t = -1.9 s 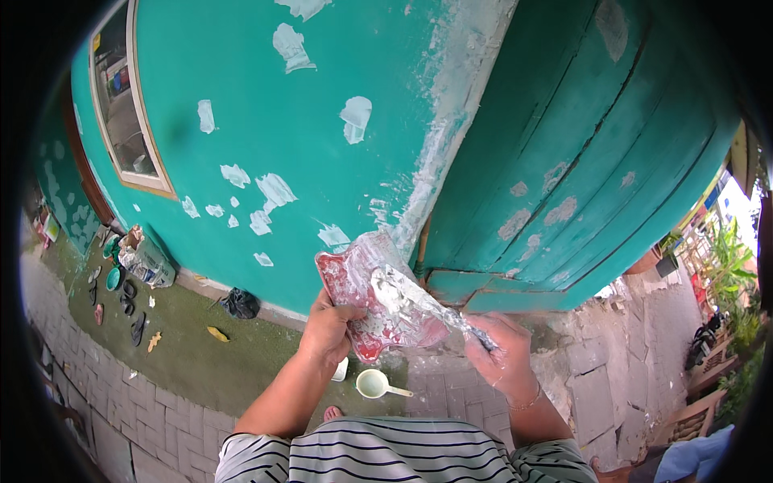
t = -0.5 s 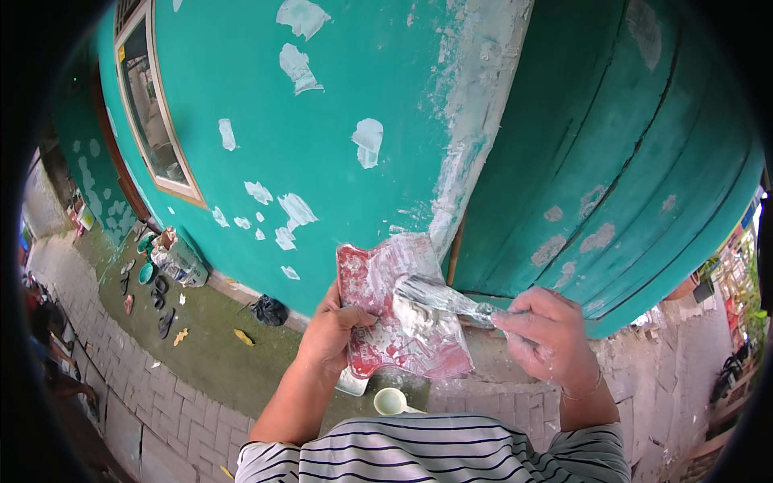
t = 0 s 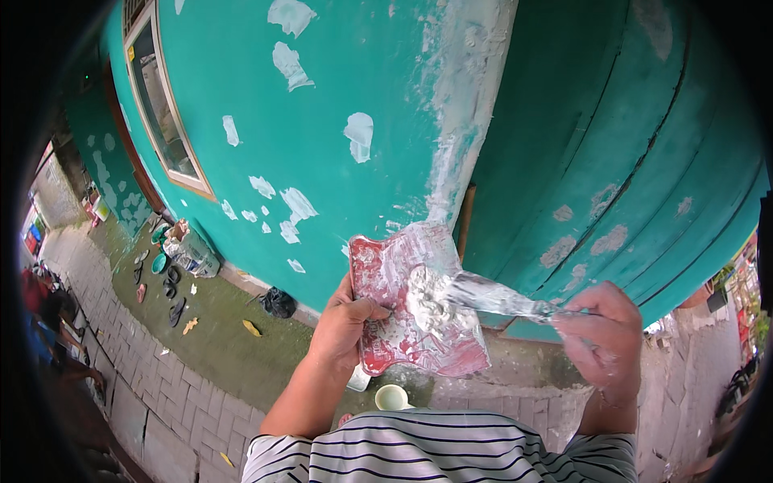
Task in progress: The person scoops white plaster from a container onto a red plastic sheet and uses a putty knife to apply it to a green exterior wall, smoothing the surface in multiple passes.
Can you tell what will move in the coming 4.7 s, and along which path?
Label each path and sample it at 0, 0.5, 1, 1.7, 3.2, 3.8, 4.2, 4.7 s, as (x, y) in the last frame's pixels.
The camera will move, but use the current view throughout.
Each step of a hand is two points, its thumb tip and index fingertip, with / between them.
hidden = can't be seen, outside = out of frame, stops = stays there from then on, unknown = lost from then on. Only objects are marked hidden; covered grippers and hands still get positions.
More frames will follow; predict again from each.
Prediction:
red plastic sheet with plaster: (414, 302) (433, 313) (418, 318) (392, 304) (411, 280) (368, 263) (368, 251) (370, 240)
putty knife: (513, 303) (523, 330) (518, 324) (485, 334) (607, 135) (556, 48) (601, 70) (579, 49)
left hand: (384, 312)/(382, 257) (402, 328)/(394, 270) (388, 335)/(382, 278) (357, 311)/(364, 258) (373, 293)/(375, 247) (342, 279)/(340, 282) (333, 265)/(330, 269) (338, 258)/(335, 262)
right hand: (568, 333)/(559, 320) (573, 356)/(566, 347) (561, 357)/(555, 345) (533, 375)/(524, 364) (642, 192)/(641, 183) (606, 88)/(606, 85) (632, 107)/(632, 104) (636, 63)/(638, 60)

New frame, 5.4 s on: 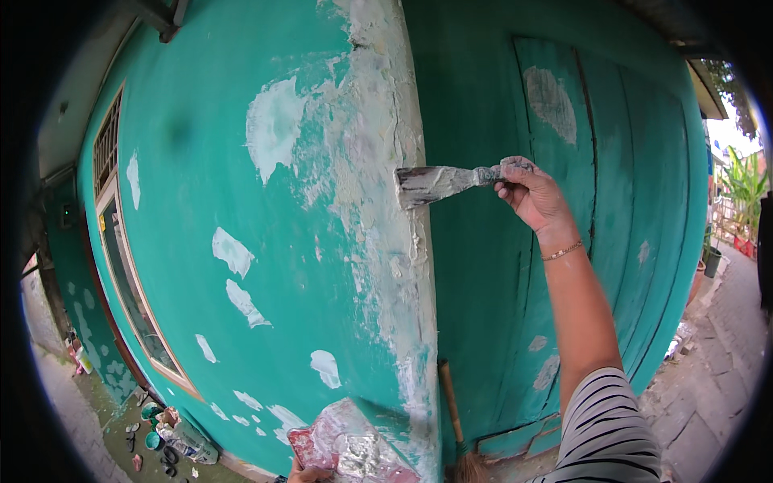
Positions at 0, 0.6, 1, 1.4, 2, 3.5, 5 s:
red plastic sheet with plaster: (349, 446) (343, 445) (337, 449) (337, 450) (341, 447) (344, 473) (352, 475)
putty knife: (458, 180) (468, 178) (457, 215) (460, 164) (474, 180) (468, 263) (435, 230)
left hand: (326, 465)/(325, 470) (316, 465)/(316, 469) (312, 468)/(315, 474) (316, 470)/(309, 463) (314, 464)/(315, 469) outside/(306, 461) outside/(316, 461)
right hand: (510, 167)/(508, 163) (516, 190)/(517, 188) (518, 206)/(519, 200) (524, 160)/(522, 157) (529, 179)/(530, 176) (497, 288)/(495, 262) (483, 235)/(462, 216)

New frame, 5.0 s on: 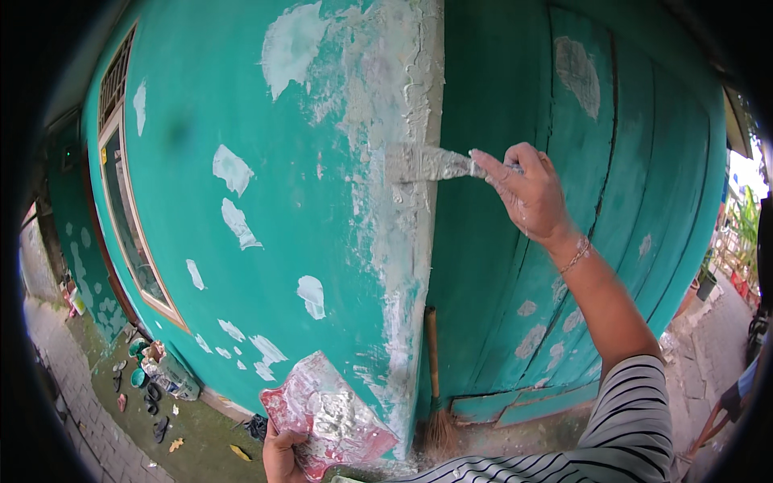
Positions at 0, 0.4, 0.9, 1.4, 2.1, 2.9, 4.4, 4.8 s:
red plastic sheet with plaster: (324, 417) (319, 414) (317, 409) (314, 401) (278, 385) (292, 388) (317, 411) (321, 406)
putty knife: (447, 165) (464, 82) (444, 288) (440, 174) (503, 22) (467, 105) (465, 15) (426, 27)
left hand: (300, 439)/(289, 398) (299, 437)/(287, 396) (293, 431)/(283, 391) (291, 423)/(287, 387) (259, 407)/(256, 384) (266, 408)/(264, 387) (294, 430)/(288, 397) (295, 412)/(298, 401)
right hand: (496, 180)/(477, 155) (514, 106)/(497, 78) (494, 301)/(476, 281) (500, 199)/(483, 174) (537, 65)/(536, 34) (483, 138)/(485, 121) (517, 55)/(499, 16) (475, 61)/(464, 34)

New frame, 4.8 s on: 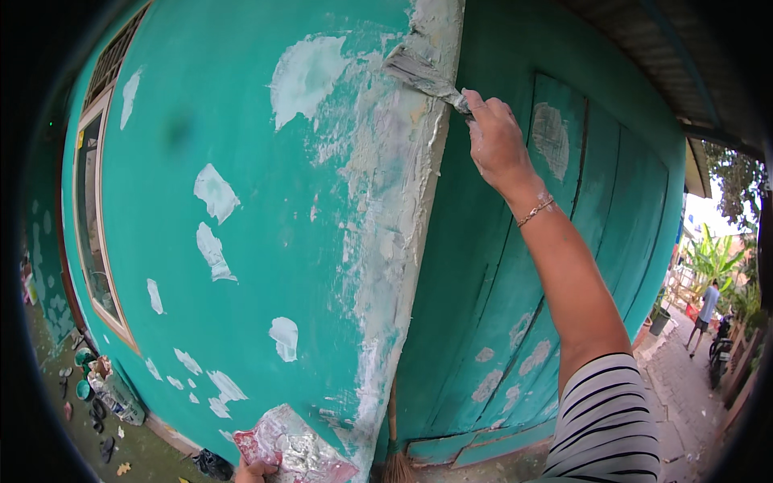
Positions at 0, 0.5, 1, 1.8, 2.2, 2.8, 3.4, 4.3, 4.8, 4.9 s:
red plastic sheet with plaster: (291, 449) (283, 443) (277, 435) (258, 425) (254, 426) (261, 424) (265, 435) (253, 432) (262, 429) (263, 431)
putty knife: (432, 82) (499, 122) (461, 158) (474, 77) (467, 132) (443, 268) (421, 245) (431, 239) (460, 291) (462, 255)
left hand: (265, 456)/(265, 444) (264, 459)/(257, 441) (255, 455)/(251, 421) (233, 441)/(234, 412) (232, 437)/(232, 422) (236, 435)/(238, 420) (238, 435)/(240, 421) (226, 438)/(228, 421) (233, 434)/(236, 430) (235, 435)/(236, 432)
right hand: (471, 123)/(466, 95) (539, 152)/(527, 119) (514, 190)/(505, 155) (502, 135)/(502, 112) (491, 204)/(491, 162) (443, 322)/(454, 288) (435, 312)/(443, 275) (435, 289)/(443, 261) (447, 334)/(453, 309) (458, 307)/(467, 279)

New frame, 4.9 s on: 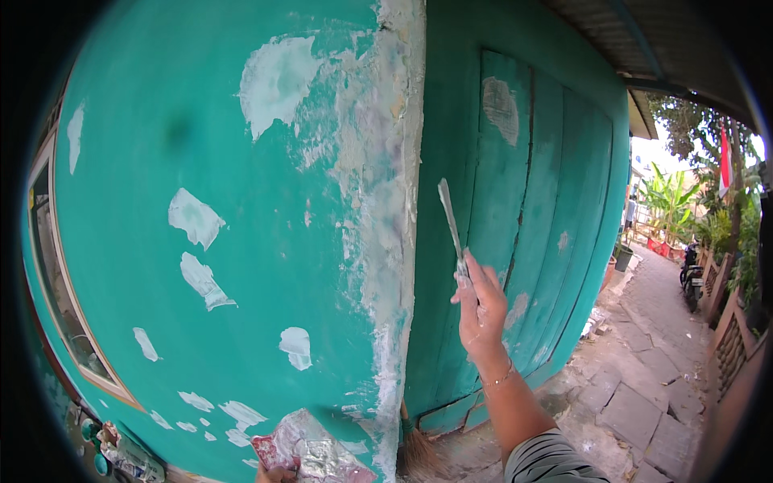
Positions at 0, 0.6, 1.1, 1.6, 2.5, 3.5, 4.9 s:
red plastic sheet with plaster: (308, 450) (312, 460) (301, 471) (321, 480) outside outside (306, 431)
putty knife: (455, 234) (422, 260) (411, 372) (474, 313) (537, 474) outside (435, 212)
left hand: (284, 465)/(284, 462) (289, 474)/(285, 464) outside/(264, 454) outside/(285, 459) outside outside/(285, 455) (277, 452)/(279, 452)
right hand: (462, 282)/(465, 255) (424, 303)/(435, 280) (426, 396)/(433, 380) (498, 340)/(499, 326) (581, 477)/(577, 463) outside (449, 244)/(448, 227)

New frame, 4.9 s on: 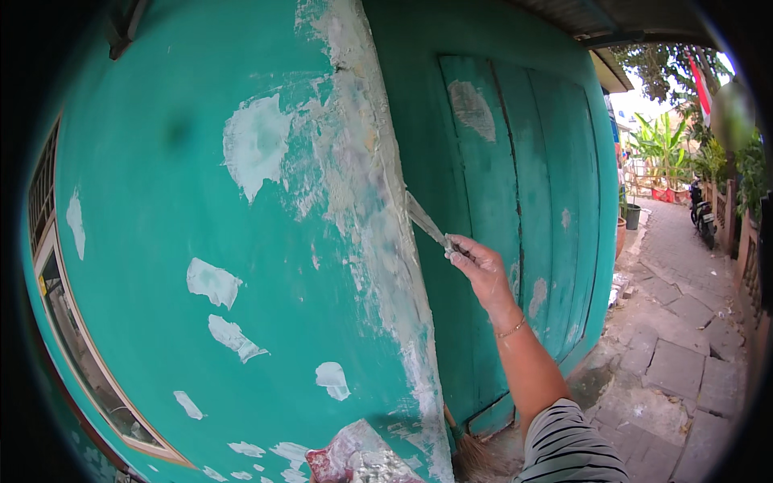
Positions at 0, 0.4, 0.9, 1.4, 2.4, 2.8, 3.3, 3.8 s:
red plastic sheet with plaster: (361, 458) (351, 446) (369, 450) (386, 459) (377, 474) (375, 465) (382, 457) (372, 455)
putty knife: (432, 229) (428, 230) (443, 269) (428, 231) (451, 339) (455, 176) (435, 166) (429, 214)
left hand: (338, 482)/(340, 482) (335, 463)/(336, 465) (346, 475)/(348, 475) (358, 477)/(347, 448) outside/(339, 460) outside/(357, 478) (364, 481)/(370, 471) (363, 482)/(363, 470)
right hand: (453, 256)/(448, 239) (440, 254)/(440, 235) (455, 284)/(449, 271) (438, 274)/(442, 245) (460, 372)/(460, 353) (469, 219)/(467, 196) (444, 204)/(441, 183) (433, 213)/(430, 195)

